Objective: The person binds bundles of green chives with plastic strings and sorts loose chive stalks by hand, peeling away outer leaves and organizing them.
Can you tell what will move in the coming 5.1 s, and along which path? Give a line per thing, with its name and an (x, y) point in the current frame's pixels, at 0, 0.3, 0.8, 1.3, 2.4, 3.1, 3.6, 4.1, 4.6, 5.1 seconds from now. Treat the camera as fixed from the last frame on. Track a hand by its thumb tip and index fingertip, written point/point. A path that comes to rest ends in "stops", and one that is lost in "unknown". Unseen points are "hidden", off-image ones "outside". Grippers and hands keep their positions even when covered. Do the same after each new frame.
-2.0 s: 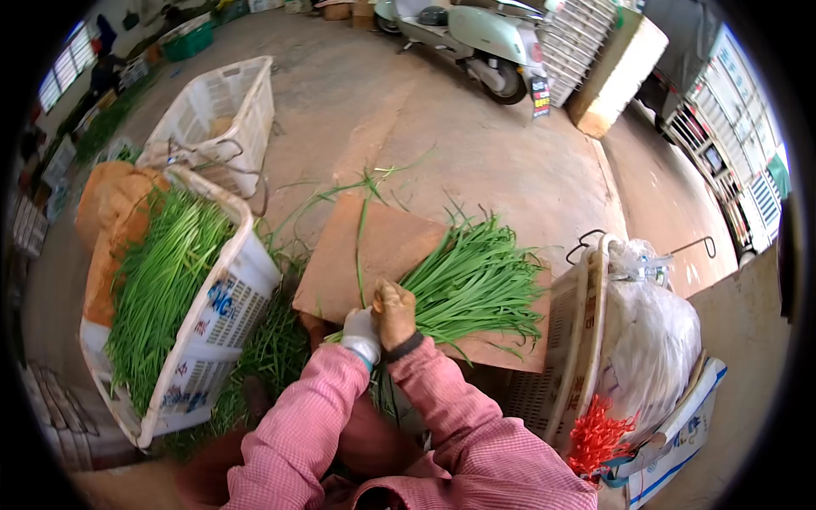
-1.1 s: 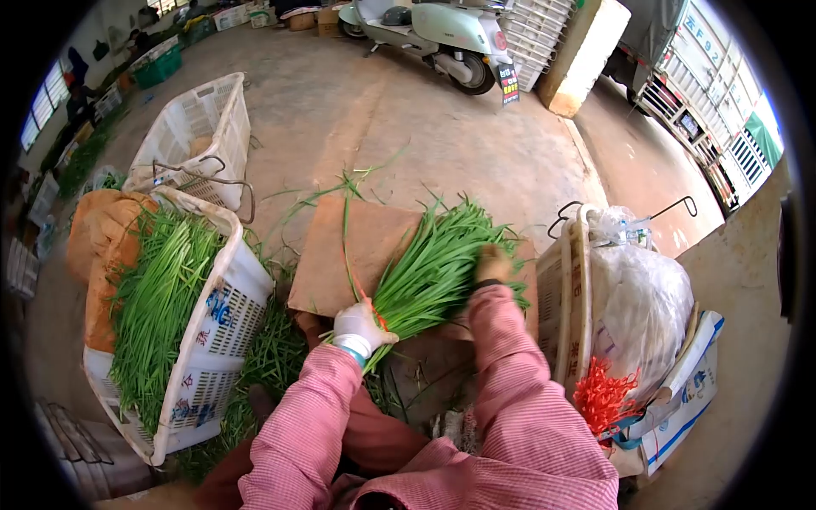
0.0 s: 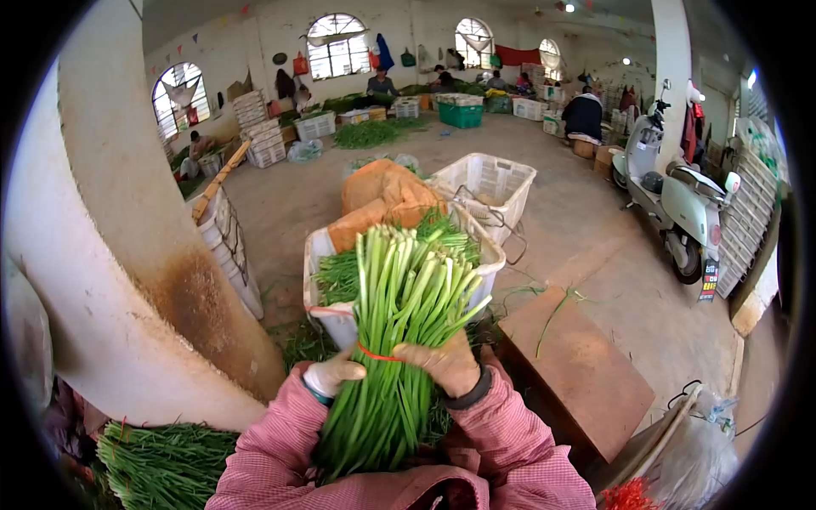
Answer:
tied bundle of green chives: (393, 351) (389, 378) (387, 373) (378, 370) (290, 298) (285, 400) (293, 413) (283, 430) (285, 439) (277, 444)
red plastic string: (377, 356) (389, 372) (386, 374) (375, 369) (240, 283) (248, 380) (268, 423) (349, 417) (363, 433) hidden
left hand: (361, 372)/(392, 338) (366, 388)/(396, 379) (369, 388)/(389, 368) (358, 383)/(379, 362) (300, 312)/(265, 275) (313, 402)/(270, 370) (326, 408)/(295, 382) (337, 412)/(300, 386) (328, 406)/(313, 389) (348, 400)/(338, 390)
right hand: (391, 353)/(399, 303) (431, 285)/(403, 285) (431, 327)/(435, 316) (480, 234)/(475, 237) (271, 289)/(264, 268) (259, 394)/(260, 397) (286, 429)/(288, 428) (329, 361)/(336, 354) (337, 350)/(329, 343) (254, 446)/(252, 442)

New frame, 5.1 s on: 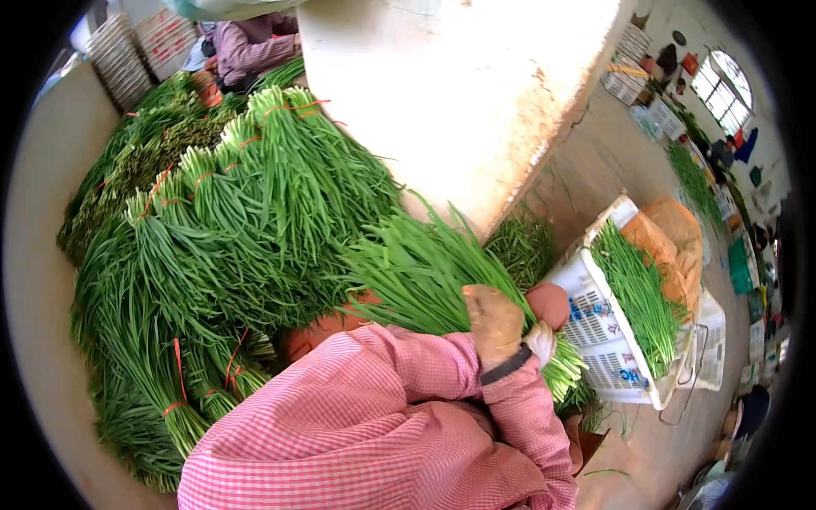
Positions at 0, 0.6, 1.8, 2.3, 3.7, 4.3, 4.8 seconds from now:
tied bundle of green chives: (446, 287) (451, 282) (600, 237) (570, 264) (632, 343) (576, 377) (585, 386)
red plastic string: hidden hidden (595, 224) (598, 144) (642, 368) (580, 395) (591, 406)
left hand: (538, 345)/(546, 332) (537, 340)/(549, 330) (626, 209)/(629, 181) (596, 118)/(613, 146) (620, 331)/(640, 302) (533, 405)/(556, 369) (563, 389)/(563, 376)
right hand: (468, 295)/(471, 289) (493, 306)/(487, 314) (706, 344)/(715, 302) (550, 429)/(541, 423) (634, 386)/(633, 328) (644, 403)/(657, 392) (633, 406)/(637, 398)

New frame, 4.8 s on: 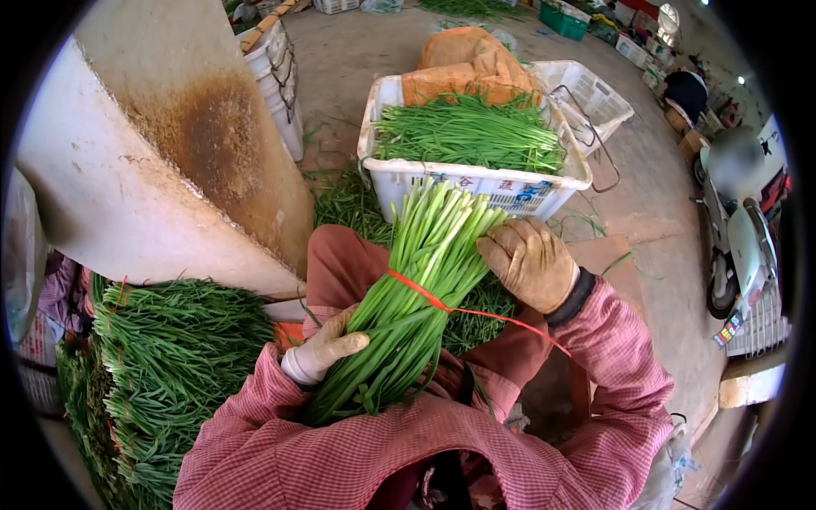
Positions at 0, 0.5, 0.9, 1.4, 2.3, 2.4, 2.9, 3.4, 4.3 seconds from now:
tied bundle of green chives: (405, 303) (394, 300) (393, 300) (396, 302) (401, 300) (396, 301) (385, 304) (381, 301) (375, 296)
red plastic string: (444, 307) (431, 302) (424, 294) (432, 298) (432, 293) (426, 291) hidden hidden (397, 280)
left hand: (367, 339)/(391, 307) (351, 333)/(382, 310) (358, 325)/(387, 306) (361, 331)/(387, 307) stops
right hand: (500, 255)/(492, 247) (578, 179)/(574, 163) (457, 280)/(441, 269) (546, 187)/(544, 163) (452, 275)/(443, 263) (459, 270)/(448, 261) (423, 304)/(414, 296) (439, 266)/(445, 244) (537, 208)/(545, 193)

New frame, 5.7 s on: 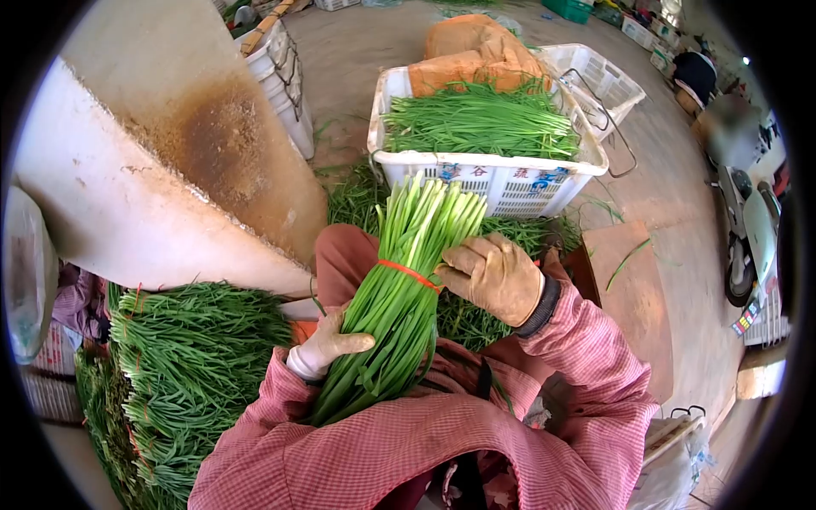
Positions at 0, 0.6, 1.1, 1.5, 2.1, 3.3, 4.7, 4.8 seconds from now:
tied bundle of green chives: (395, 300) (400, 297) (403, 295) (413, 306) (398, 291) (168, 407) hidden hidden
red plastic string: (418, 277) (428, 281) (437, 286) (426, 281) (418, 288) (129, 393) hidden hidden
right hand: (459, 278)/(446, 268) (475, 254)/(465, 242) (545, 185)/(545, 141) (460, 257)/(462, 250) (541, 244)/(550, 193) (304, 318)/(290, 275) (486, 324)/(489, 306) (528, 322)/(532, 305)

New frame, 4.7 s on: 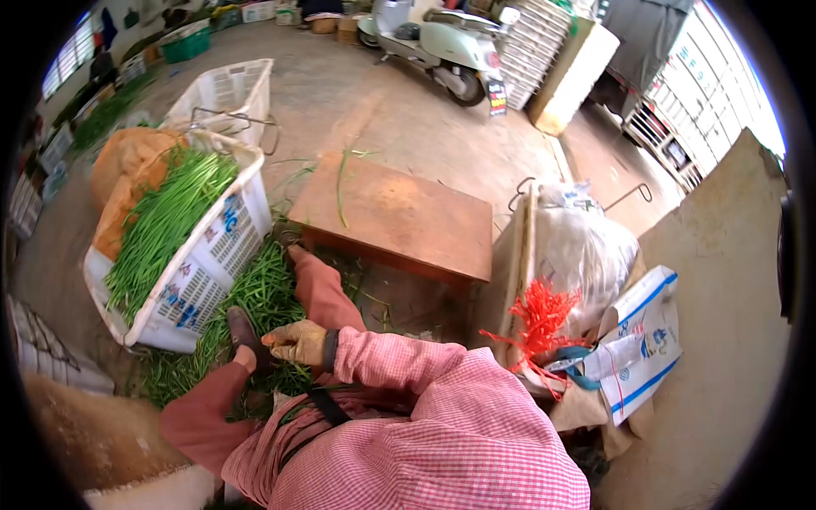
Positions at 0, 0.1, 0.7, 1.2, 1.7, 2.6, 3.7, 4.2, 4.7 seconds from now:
red plastic string: hidden hidden hidden hidden (579, 183) (382, 206) stops
handful of loose chives: hidden hidden hidden hidden hidden (167, 185) (189, 182) (172, 180) (139, 198)
left hand: (155, 497)/(145, 500) (144, 467)/(132, 467) (189, 337)/(186, 322) (202, 305)/(200, 292) (205, 324)/(203, 312) (166, 306)/(156, 295) (199, 184)/(188, 170) (182, 196)/(170, 175) (156, 213)/(132, 202)
right hand: (275, 353)/(266, 341) (296, 318)/(286, 306) (613, 321)/(612, 315) (607, 351)/(594, 355) (562, 184)/(553, 183) (404, 226)/(403, 225) (253, 234)/(248, 224) (173, 179)/(192, 159) (130, 208)/(134, 188)

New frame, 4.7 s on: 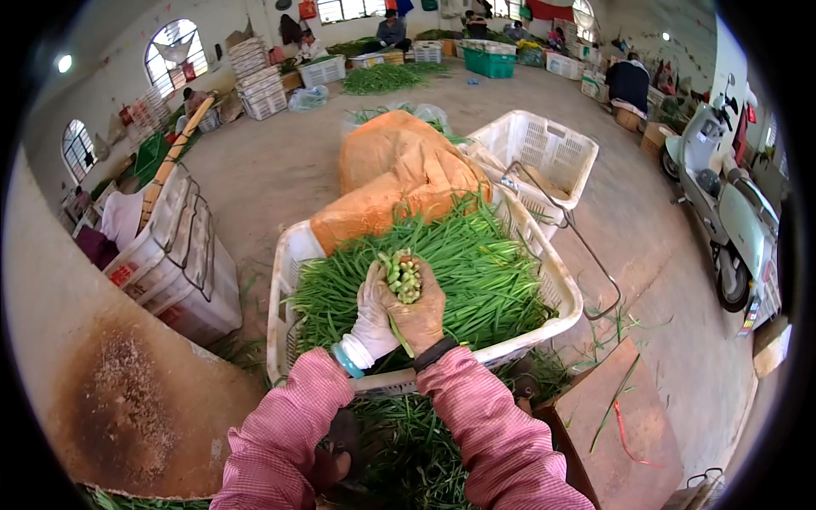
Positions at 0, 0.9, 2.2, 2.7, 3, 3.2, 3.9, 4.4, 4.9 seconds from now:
handful of loose chives: (402, 283) (228, 503) outside outside outside outside outside outside outside
left hand: (414, 317)/(385, 265) (210, 489)/(227, 446) outside outside outside outside outside outside outside
right hand: (379, 287)/(400, 259) outside/(235, 440) (339, 495)/(351, 471) outside (497, 449)/(486, 448) (448, 487)/(441, 480) outside outside outside

